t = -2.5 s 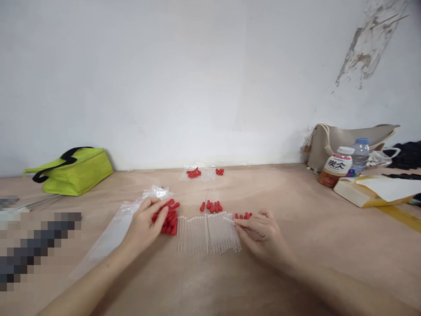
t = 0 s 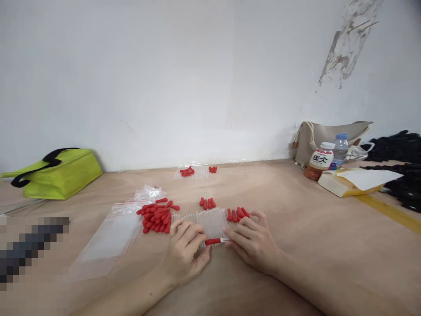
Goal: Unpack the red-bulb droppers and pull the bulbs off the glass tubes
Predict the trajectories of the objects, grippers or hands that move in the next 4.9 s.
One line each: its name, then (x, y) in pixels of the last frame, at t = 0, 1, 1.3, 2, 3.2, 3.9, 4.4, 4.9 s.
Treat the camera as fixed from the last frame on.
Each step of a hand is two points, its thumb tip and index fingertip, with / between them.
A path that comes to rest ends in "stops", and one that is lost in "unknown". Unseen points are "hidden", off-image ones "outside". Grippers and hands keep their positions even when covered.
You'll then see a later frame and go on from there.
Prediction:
red rubber bulb: (212, 241) (208, 214) (230, 210) stops
clear glass tube: (224, 240) (229, 259) (231, 253) (226, 216) hidden hidden hidden hidden
red rubber bulb: (201, 202) (201, 202) (201, 202) (201, 202) (189, 193) (203, 243) (199, 260) (172, 231)
clear glass tube: (203, 192) (203, 192) (203, 192) (203, 192) (195, 183) (213, 243) (212, 256) (208, 221)
left hand: (208, 242)/(209, 242) (203, 215)/(212, 213) (230, 205)/(234, 208) (174, 208)/(176, 208) (192, 194)/(188, 199) (201, 245)/(203, 242) (194, 260)/(195, 267) (171, 235)/(177, 233)
right hand: (229, 240)/(225, 232) (239, 260)/(238, 251) (242, 255)/(237, 249) (233, 218)/(229, 220) (202, 239)/(210, 222) (223, 242)/(224, 242) (225, 256)/(225, 254) (218, 224)/(216, 227)

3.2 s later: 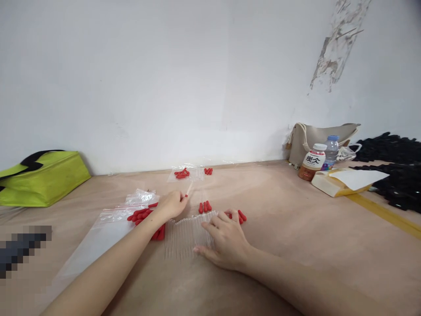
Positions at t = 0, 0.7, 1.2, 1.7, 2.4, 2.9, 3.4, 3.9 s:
red rubber bulb: (184, 197) (199, 251) (194, 270) (165, 239) (167, 242) (185, 240) (242, 207) (244, 211)
clear glass tube: (190, 187) (210, 251) (209, 267) (204, 228) (181, 235) hidden hidden hidden
red-bulb glass dropper: (201, 208) (201, 208) (201, 208) (201, 208) (201, 208) (201, 208) (201, 208) (191, 194)
left hand: (187, 198)/(183, 203) (197, 253)/(199, 249) (189, 270)/(190, 278) (165, 243)/(171, 241) (181, 260)/(169, 247) (189, 249)/(200, 232) (200, 200)/(194, 209) (193, 197)/(190, 204)
right hand: (198, 246)/(206, 228) (220, 249)/(221, 249) (222, 264)/(222, 262) (214, 230)/(212, 233) (176, 258)/(184, 242) (188, 238)/(186, 236) (246, 203)/(247, 209) (247, 202)/(247, 205)

